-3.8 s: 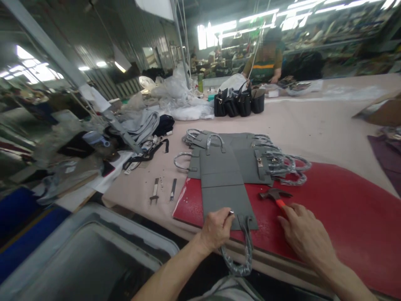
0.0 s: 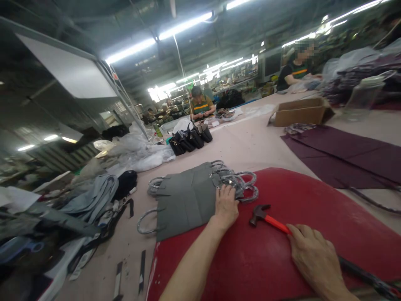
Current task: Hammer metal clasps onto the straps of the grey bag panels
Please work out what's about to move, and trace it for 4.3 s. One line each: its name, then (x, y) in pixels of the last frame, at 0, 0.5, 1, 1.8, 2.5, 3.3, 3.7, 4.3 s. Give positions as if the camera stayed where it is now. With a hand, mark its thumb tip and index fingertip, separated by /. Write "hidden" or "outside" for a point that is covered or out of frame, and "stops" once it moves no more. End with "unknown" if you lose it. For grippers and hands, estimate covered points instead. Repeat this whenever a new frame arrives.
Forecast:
claw hammer with orange and black handle: (301, 237) (292, 237) (282, 238) stops
grey bag panel with handles and clasp: (188, 209) (192, 224) (179, 257) (179, 264) (199, 230) (197, 221) (193, 225) (191, 226)
left hand: (237, 203)/(237, 192) (241, 246)/(242, 243) outside (150, 223)/(149, 225) (179, 231)/(179, 226) (192, 264)/(198, 271) (192, 269)/(200, 272) (199, 276)/(202, 285)

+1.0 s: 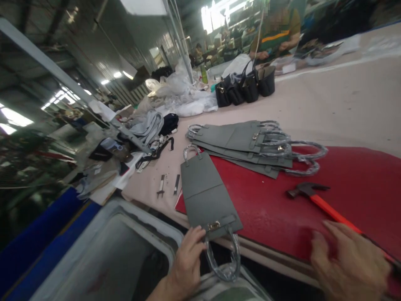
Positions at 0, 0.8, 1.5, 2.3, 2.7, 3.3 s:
grey bag panel with handles and clasp: (207, 192) (205, 196) (230, 181) (230, 174) (227, 175) (225, 174)
left hand: (202, 258)/(212, 255) (188, 162)/(186, 163) (210, 176)/(211, 172) (217, 201)/(220, 208) (217, 204)/(222, 209) (221, 211)/(222, 217)
right hand: (315, 238)/(320, 226) (229, 255)/(229, 257) (234, 236)/(240, 236) (272, 209)/(260, 202) (268, 209)/(247, 198) (223, 210)/(221, 215)

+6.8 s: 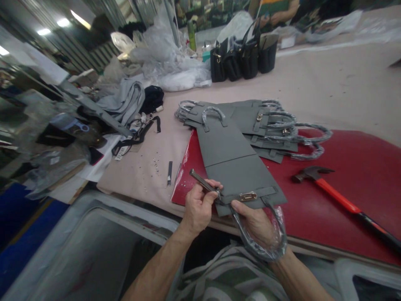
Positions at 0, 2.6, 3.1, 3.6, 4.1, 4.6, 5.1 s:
claw hammer with orange and black handle: (353, 209) hidden (334, 235) (282, 227) (314, 209) (329, 227) (329, 227)
grey bag panel with handles and clasp: (233, 161) (227, 168) (228, 168) (227, 168) (228, 168) (230, 167) (231, 167)
two-pronged metal punch: (204, 183) (217, 201) (217, 199) (216, 200) (216, 201) (206, 196) (215, 190)
left hand: (216, 190)/(216, 185) (220, 203)/(223, 199) (221, 203)/(224, 200) (220, 204)/(223, 200) (219, 204)/(223, 199) (214, 201)/(216, 198) (225, 192)/(225, 190)

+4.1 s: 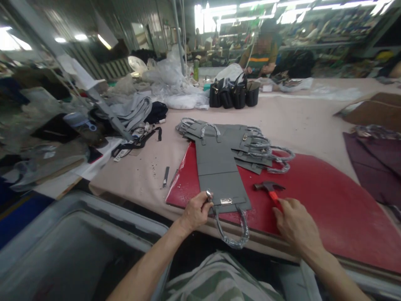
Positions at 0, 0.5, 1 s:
claw hammer with orange and black handle: (281, 209) (291, 222) (291, 222)
two-pronged metal punch: (208, 196) (198, 193) (206, 187)
left hand: (209, 203)/(213, 199) (205, 201)/(208, 198) (216, 191)/(215, 191)
right hand: (276, 206)/(276, 207) (242, 204)/(247, 202) (242, 205)/(243, 200)

